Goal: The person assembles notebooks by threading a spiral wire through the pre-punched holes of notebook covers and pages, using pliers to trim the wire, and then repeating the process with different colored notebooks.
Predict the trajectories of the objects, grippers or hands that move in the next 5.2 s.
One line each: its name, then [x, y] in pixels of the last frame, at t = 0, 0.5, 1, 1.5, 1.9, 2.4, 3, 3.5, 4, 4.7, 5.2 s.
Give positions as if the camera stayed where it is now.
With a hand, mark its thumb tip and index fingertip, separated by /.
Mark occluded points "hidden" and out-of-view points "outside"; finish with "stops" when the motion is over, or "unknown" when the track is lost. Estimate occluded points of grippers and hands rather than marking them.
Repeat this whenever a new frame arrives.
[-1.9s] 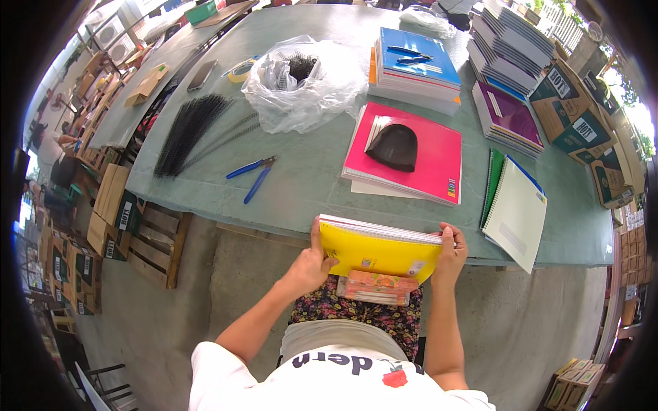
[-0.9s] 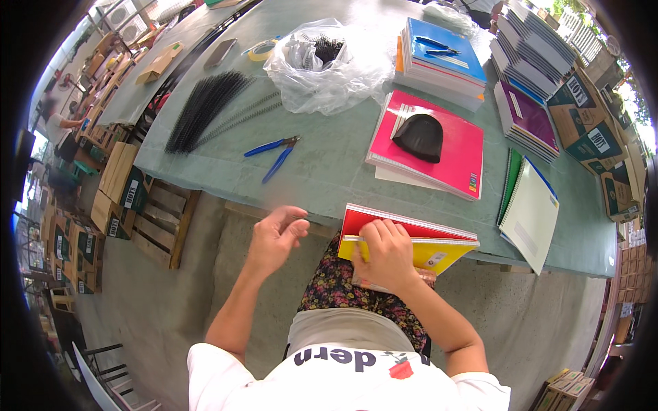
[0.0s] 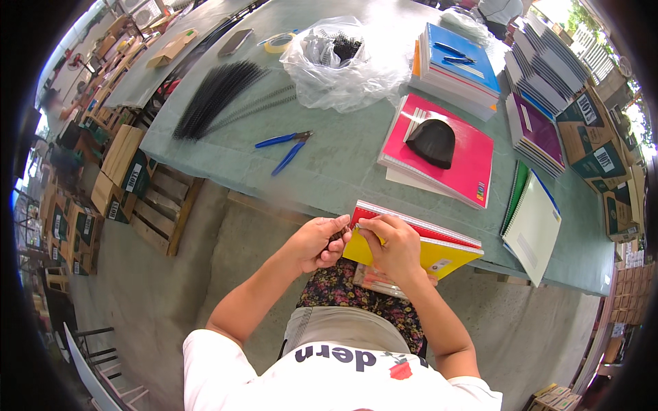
yellow notebook: [427, 256] [424, 253] [418, 253] [405, 243] [405, 250] [399, 251] [404, 246] [417, 250] [427, 245] [391, 237] [433, 260]
black rubber pad: [432, 143] [432, 143] [440, 141] [368, 247] [340, 211] [372, 215] [391, 242] [403, 254] [415, 268] [437, 285] [432, 149]
black spiral wire: [337, 235] [340, 227] [344, 218] [348, 208] [347, 206] [345, 203] [344, 199] [383, 212] [407, 224] [424, 234] [398, 228]
left hand: [345, 216]/[344, 237] [345, 215]/[340, 209] [440, 147]/[434, 125] [333, 237]/[340, 216] [348, 243]/[363, 231] [355, 217]/[368, 205] [365, 217]/[384, 204] [388, 232]/[398, 220] [408, 243]/[423, 235] [448, 254]/[462, 245] [441, 242]/[446, 238]
right hand: [363, 231]/[363, 225] [371, 222]/[374, 216] [375, 225]/[372, 219] [421, 245]/[425, 238] [414, 249]/[416, 242] [407, 248]/[410, 242] [411, 245]/[416, 237] [441, 258]/[441, 250] [448, 252]/[439, 247] [463, 248]/[440, 244] [445, 255]/[443, 246]

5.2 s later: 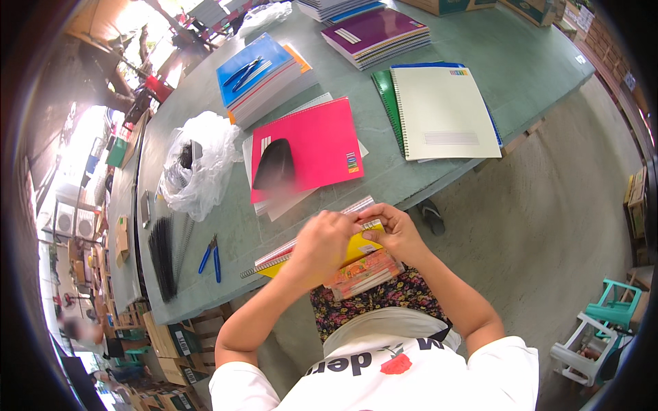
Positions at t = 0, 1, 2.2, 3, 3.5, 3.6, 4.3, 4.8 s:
yellow notebook: [352, 247] [299, 271] [335, 251] [339, 249] [334, 251] [331, 255] [358, 130] [447, 105]
blue-handled pliers: [211, 255] [211, 255] [268, 293] [266, 303] [241, 269] [230, 252] [206, 250] [206, 250]
black spiral wire: [293, 256] [299, 257] [298, 248] [303, 248] [301, 248] [301, 251] [387, 65] [485, 99]
left hand: [342, 228]/[346, 220] [376, 246]/[376, 233] [282, 303]/[283, 291] [275, 291]/[288, 290] [262, 271]/[260, 268] [246, 255]/[244, 253] [212, 236]/[204, 236] [186, 275]/[181, 273]
right hand: [360, 233]/[352, 226] [379, 246]/[374, 234] [274, 270]/[265, 262] [273, 267]/[275, 261] [275, 276]/[275, 270] [274, 278]/[274, 272] [417, 123]/[415, 106] [484, 131]/[483, 116]

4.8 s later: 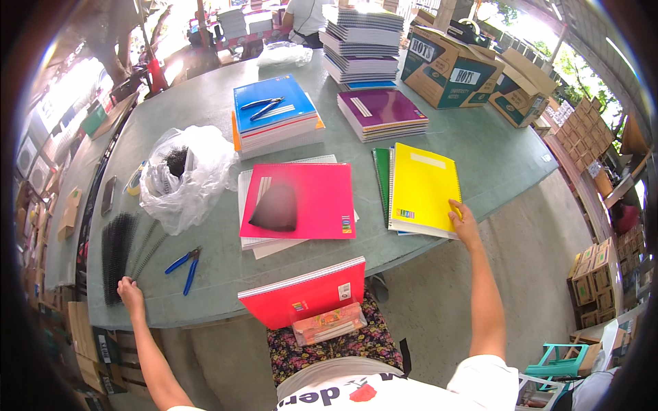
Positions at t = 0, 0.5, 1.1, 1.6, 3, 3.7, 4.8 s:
red notebook: [305, 294] [305, 294] [305, 294] [305, 294] [310, 293] [295, 303] [299, 300]
black rubber pad: [275, 208] [275, 208] [275, 208] [275, 208] [275, 208] [254, 327] [248, 296]
black spiral wire: hidden [129, 243] [78, 283] [230, 313] [234, 301] [228, 306] [282, 287]
left hand: [132, 282]/[128, 279] [126, 269]/[124, 267] [68, 298]/[66, 279] [234, 324]/[223, 302] [223, 279]/[215, 273] [241, 323]/[233, 301] [261, 308]/[262, 295]
right hand: [451, 215]/[452, 203] outside [354, 356]/[335, 347] [322, 257]/[324, 245] [247, 298]/[249, 289] [313, 287]/[317, 279] [321, 285]/[325, 282]

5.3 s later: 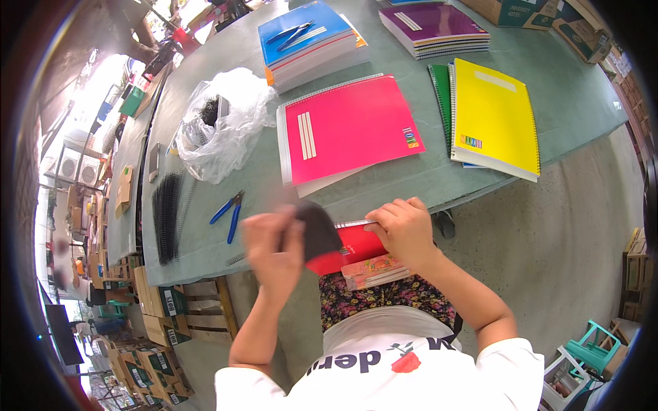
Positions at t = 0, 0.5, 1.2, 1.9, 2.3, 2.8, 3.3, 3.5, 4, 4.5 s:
red notebook: [350, 245] [369, 239] [323, 245] [361, 244] [333, 243] [357, 241] [357, 238] [352, 241] [345, 249] [344, 253]
black rubber pad: [317, 230] [334, 230] [386, 254] [310, 140] stops
blue-handled pliers: [230, 213] [230, 213] [230, 213] [230, 213] [230, 213] [230, 213] [268, 250] [284, 267] [283, 256] [283, 259]
black spiral wire: [242, 257] [356, 223] [315, 232] [328, 228] [332, 228] [357, 217] [355, 209] [354, 212] [355, 215] [356, 219]
left hand: [333, 257]/[339, 243] [331, 235]/[333, 220] [379, 235]/[384, 218] [374, 227]/[370, 213] [410, 224]/[412, 210] [355, 210]/[347, 169] [272, 258]/[273, 255] [289, 266]/[298, 262] [291, 265]/[297, 265] [292, 266]/[297, 269]
right hand: [369, 228]/[373, 223] [398, 221]/[395, 216] [412, 202]/[391, 215] [397, 217]/[394, 209] [408, 222]/[403, 222] [414, 207]/[419, 181] [291, 233]/[282, 225] [290, 235]/[275, 232] [290, 240]/[273, 241] [295, 242]/[278, 246]

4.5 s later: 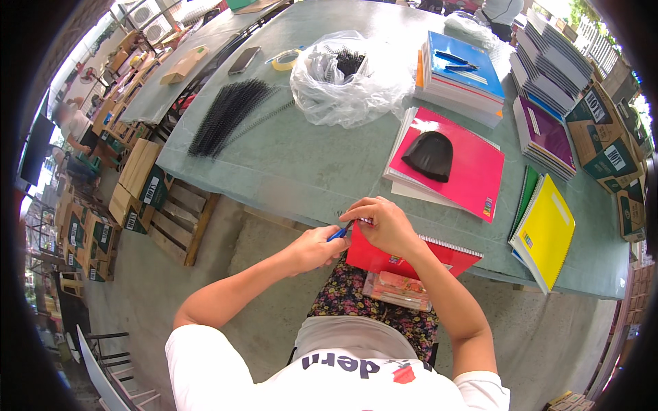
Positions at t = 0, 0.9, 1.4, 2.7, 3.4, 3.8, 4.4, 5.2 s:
red notebook: [401, 262] [406, 256] [407, 253] [542, 233] stops
black rubber pad: [429, 155] [429, 155] [429, 155] [441, 158] [355, 143] [354, 145] [349, 143] [340, 146]
blue-handled pliers: [339, 233] [332, 195] [321, 55] [291, 152] stops
black spiral wire: [429, 240] [432, 241] [405, 232] [528, 203] stops
left hand: [343, 244]/[340, 249] [344, 212]/[342, 212] [329, 66]/[322, 70] [442, 181]/[428, 149] [361, 162]/[344, 144] [360, 164]/[342, 146] [360, 161]/[340, 145] [352, 167]/[336, 151]
right hand: [363, 225]/[346, 219] [364, 226]/[365, 218] [395, 243]/[399, 231] outside [495, 374]/[483, 397] [470, 410]/outside [388, 185]/[385, 164] [406, 177]/[394, 160]

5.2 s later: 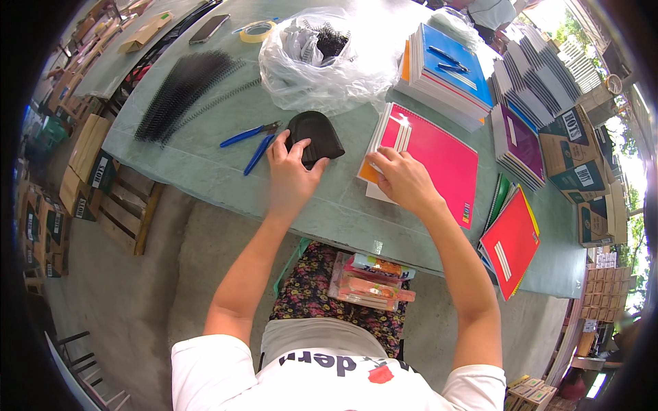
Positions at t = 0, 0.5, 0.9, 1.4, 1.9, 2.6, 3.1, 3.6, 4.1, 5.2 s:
black rubber pad: [314, 139] [320, 145] [320, 145] [320, 145] [320, 145] [320, 145] [320, 145] [320, 145] [320, 145] [329, 142]
stack of pink and purple unbound notebooks: [427, 164] [479, 159] [416, 217] [400, 265] [389, 261] [395, 265] [408, 272] stops
orange unbound notebook: [366, 172] [366, 172] [366, 172] [366, 172] [395, 169] [421, 166] stops
black spiral wire: hidden hidden hidden hidden hidden [214, 97] [206, 86] [262, 165] [332, 253] [309, 251]
left hand: [323, 162]/[307, 141] [395, 203]/[394, 192] [366, 235]/[368, 200] [334, 246]/[319, 220] [353, 201]/[358, 182] [188, 121]/[183, 112] [176, 112]/[171, 106] [284, 260]/[287, 217] [335, 259]/[330, 259] [314, 132]/[306, 103]
right hand: [381, 177]/[370, 157] [543, 179]/[561, 140] [451, 283]/[463, 260] [445, 284]/[456, 272] [450, 255]/[449, 247] [408, 251]/[419, 229] [361, 263]/[357, 248] [349, 258]/[354, 251] [349, 254]/[347, 241] [351, 258]/[353, 250]

